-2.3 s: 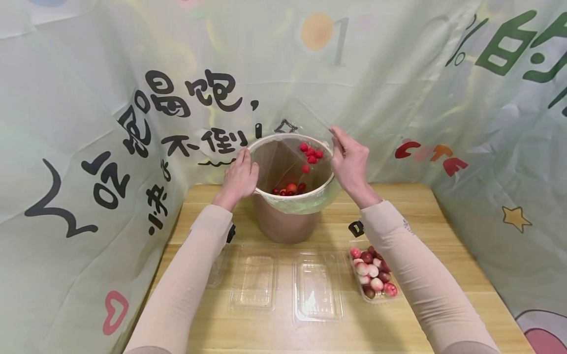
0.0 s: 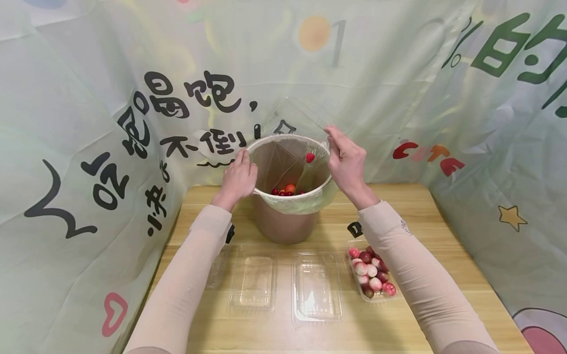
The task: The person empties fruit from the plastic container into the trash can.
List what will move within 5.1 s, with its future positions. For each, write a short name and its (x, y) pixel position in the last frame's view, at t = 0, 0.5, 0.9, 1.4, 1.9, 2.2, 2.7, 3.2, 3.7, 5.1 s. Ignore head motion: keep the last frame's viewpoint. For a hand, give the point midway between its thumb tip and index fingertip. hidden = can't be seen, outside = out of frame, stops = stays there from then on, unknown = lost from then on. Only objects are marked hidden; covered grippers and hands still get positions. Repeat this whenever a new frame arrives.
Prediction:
clear plastic container for small red berries: (298, 138) (296, 142) (302, 138) (333, 117) (363, 132) (369, 146) (366, 179) (357, 199) (354, 208) (354, 214)
right hand: (332, 131) (329, 135) (336, 131) (366, 129) (394, 142) (398, 158) (393, 188) (389, 207) (385, 215) (399, 245)

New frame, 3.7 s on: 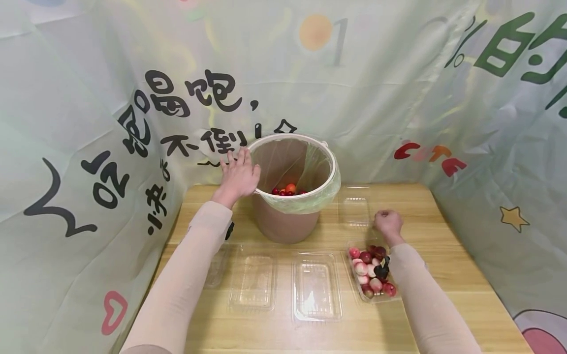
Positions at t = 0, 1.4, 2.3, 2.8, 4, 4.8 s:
clear plastic container for red and white fruit: (372, 272) (372, 272) (372, 271) (373, 268) (378, 213) (377, 190)
right hand: (386, 216) (400, 246) (392, 265) (397, 264) (402, 212) (403, 188)

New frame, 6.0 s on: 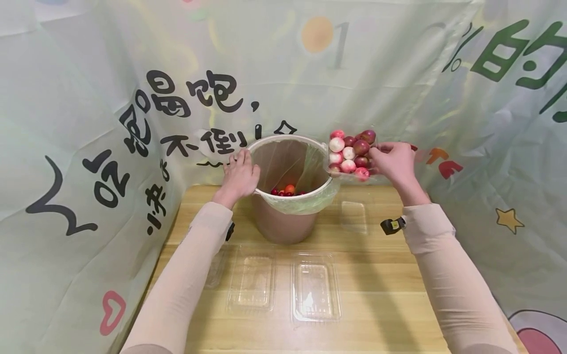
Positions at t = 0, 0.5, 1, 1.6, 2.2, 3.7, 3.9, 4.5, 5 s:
clear plastic container for red and white fruit: (351, 155) (332, 149) (318, 146) (307, 151) (298, 150) (294, 154) (295, 153) (296, 150) (297, 148)
right hand: (377, 153) (356, 146) (341, 142) (328, 143) (320, 136) (314, 132) (316, 131) (319, 128) (321, 128)

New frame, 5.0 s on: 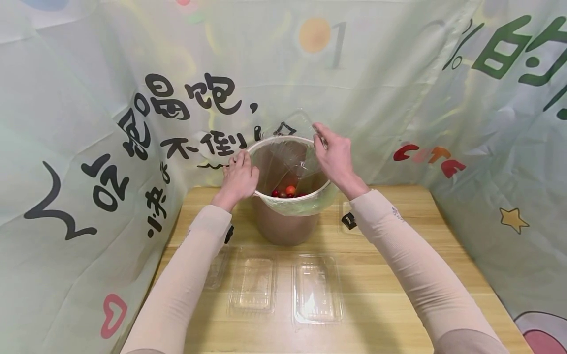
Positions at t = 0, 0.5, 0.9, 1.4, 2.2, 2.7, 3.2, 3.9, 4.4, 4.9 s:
clear plastic container for red and white fruit: (295, 149) (299, 150) (310, 147) (340, 139) (365, 143) (365, 162) (364, 190) (371, 221) (369, 245) (368, 263)
right hand: (319, 129) (324, 128) (334, 127) (357, 125) (387, 134) (391, 155) (393, 180) (400, 215) (395, 241) (394, 260)

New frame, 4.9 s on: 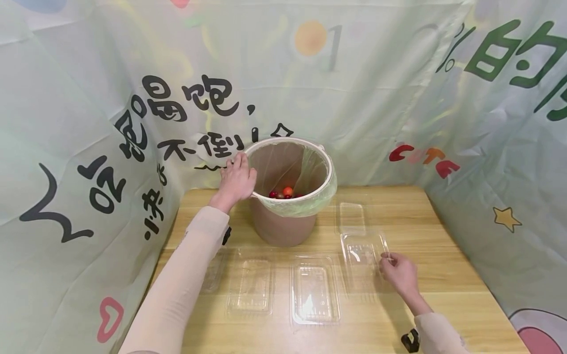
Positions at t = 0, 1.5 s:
right hand: (390, 260) (389, 229)

